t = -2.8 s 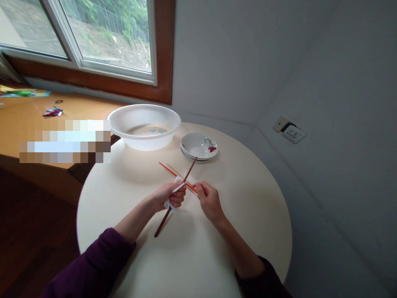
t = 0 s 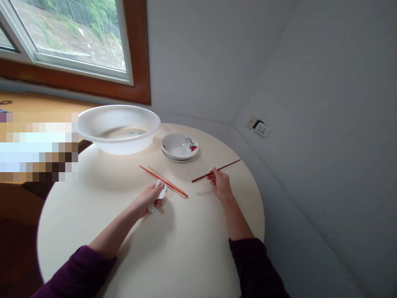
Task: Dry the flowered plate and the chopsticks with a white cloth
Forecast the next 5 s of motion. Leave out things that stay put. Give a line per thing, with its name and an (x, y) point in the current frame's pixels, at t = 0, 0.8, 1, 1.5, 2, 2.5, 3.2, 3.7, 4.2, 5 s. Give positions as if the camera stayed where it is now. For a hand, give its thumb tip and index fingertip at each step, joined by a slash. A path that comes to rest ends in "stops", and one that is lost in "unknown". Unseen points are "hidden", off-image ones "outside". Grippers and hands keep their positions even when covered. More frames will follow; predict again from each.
dark brown chopstick: (216, 171) (211, 173) (210, 174) (206, 175) stops
right hand: (211, 167)/(210, 172) (208, 172)/(206, 172) (208, 175)/(204, 174) (206, 176)/(201, 175) (203, 178)/(200, 176) (196, 182)/(195, 182) (185, 195)/(189, 196) (185, 195)/(189, 198) (185, 196)/(188, 198) (188, 198)/(189, 199)

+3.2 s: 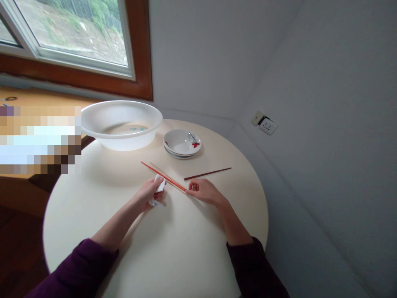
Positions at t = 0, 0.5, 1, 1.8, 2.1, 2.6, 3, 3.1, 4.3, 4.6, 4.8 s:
red chopstick: (166, 178) (166, 178) (165, 179) (165, 180) (165, 179) (164, 180) (164, 178) (166, 177) (143, 175) (141, 177) (139, 176)
left hand: (169, 176)/(161, 185) (168, 177)/(160, 185) (166, 177)/(159, 186) (167, 178)/(159, 184) (167, 178)/(159, 184) (166, 178)/(161, 185) (166, 179)/(163, 184) (166, 179)/(163, 184) (157, 167)/(151, 181) (153, 165)/(146, 183) (147, 164)/(143, 180)
right hand: (187, 191)/(192, 193) (187, 192)/(191, 195) (188, 192)/(190, 195) (190, 195)/(191, 196) (189, 194)/(191, 197) (190, 191)/(193, 195) (191, 184)/(191, 189) (191, 183)/(191, 188) (173, 191)/(176, 196) (168, 195)/(170, 205) (166, 195)/(172, 207)

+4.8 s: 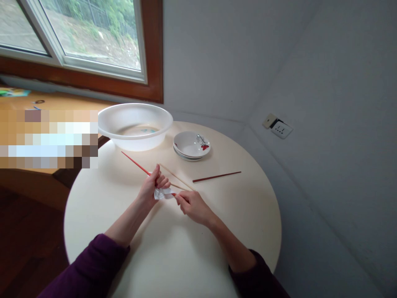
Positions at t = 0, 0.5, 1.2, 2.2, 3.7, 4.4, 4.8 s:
white cloth: (163, 194) (142, 180) (151, 186) (165, 187) (166, 190) (152, 186) (146, 183)
red chopstick: (151, 176) (174, 179) (190, 177) (198, 178) (171, 184) (171, 192) (170, 191)
left hand: (158, 165)/(153, 180) (129, 160)/(129, 174) (146, 166)/(140, 176) (165, 176)/(172, 173) (167, 174)/(166, 178) (152, 168)/(143, 178) (146, 167)/(136, 175)
right hand: (176, 196)/(181, 209) (199, 181)/(206, 194) (218, 170)/(218, 177) (198, 176)/(195, 177) (179, 193)/(179, 192) (177, 196)/(178, 202) (179, 196)/(180, 204)

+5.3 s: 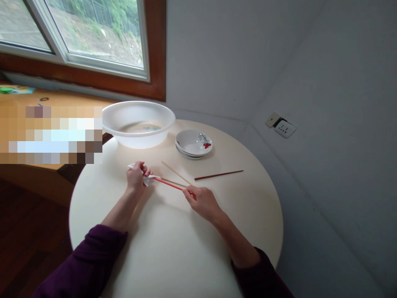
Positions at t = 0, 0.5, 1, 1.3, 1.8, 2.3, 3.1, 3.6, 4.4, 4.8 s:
white cloth: (145, 177) (141, 172) (151, 179) (152, 181) (159, 185) (154, 185) (155, 185) (153, 184) (157, 182) (160, 177)
red chopstick: (172, 185) (174, 183) (182, 180) (185, 179) (189, 181) (215, 176) (222, 182) (220, 181) (218, 176) (218, 175)
left hand: (146, 162)/(139, 169) (148, 163)/(141, 173) (146, 165)/(136, 174) (149, 166)/(140, 175) (159, 169)/(149, 177) (154, 167)/(144, 176) (154, 168)/(143, 176) (153, 168)/(143, 175) (156, 169)/(151, 170) (156, 172)/(156, 167)
right hand: (185, 190)/(186, 199) (188, 187)/(189, 192) (191, 182)/(190, 185) (193, 181)/(192, 179) (192, 181)/(191, 183) (217, 176)/(220, 179) (225, 182)/(228, 185) (226, 182)/(227, 181) (220, 177)/(224, 181) (207, 177)/(212, 183)

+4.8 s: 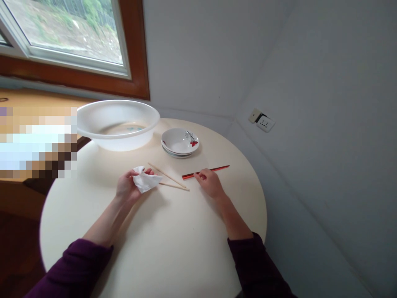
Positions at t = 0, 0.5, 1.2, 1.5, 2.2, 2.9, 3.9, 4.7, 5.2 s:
white cloth: (146, 180) (151, 179) (150, 181) (150, 181) (150, 182) (150, 181) (157, 184) (155, 192) (146, 187)
light wooden chopstick: (167, 175) (167, 175) (167, 181) (167, 183) (167, 181) (167, 177) (153, 172) (149, 179) (151, 182)
left hand: (141, 174)/(140, 169) (152, 174)/(151, 169) (153, 175)/(153, 171) (153, 175)/(153, 172) (152, 176)/(153, 172) (152, 176)/(154, 171) (157, 182)/(166, 170) (161, 175)/(152, 186) (148, 169)/(136, 179)
right hand: (196, 174)/(200, 181) (181, 184)/(180, 185) (182, 187)/(181, 188) (180, 187)/(181, 188) (179, 188)/(180, 190) (180, 186)/(181, 190) (171, 186)/(169, 188) (167, 193)/(167, 193) (170, 190)/(173, 194)

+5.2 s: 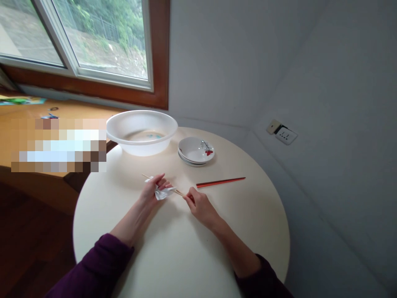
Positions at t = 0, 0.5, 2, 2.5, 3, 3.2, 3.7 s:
white cloth: (163, 192) (160, 189) (158, 187) (160, 183) stops
light wooden chopstick: (169, 188) (169, 188) (181, 190) (186, 186) stops
left hand: (166, 174)/(155, 184) (160, 173)/(149, 183) (158, 172)/(148, 179) (166, 174)/(166, 174) (164, 173)/(162, 175) stops
right hand: (185, 197)/(188, 202) (187, 194)/(186, 193) (190, 195)/(187, 194) (196, 190)/(193, 192) (197, 189)/(196, 196) (197, 189)/(197, 196) (198, 188)/(196, 186)

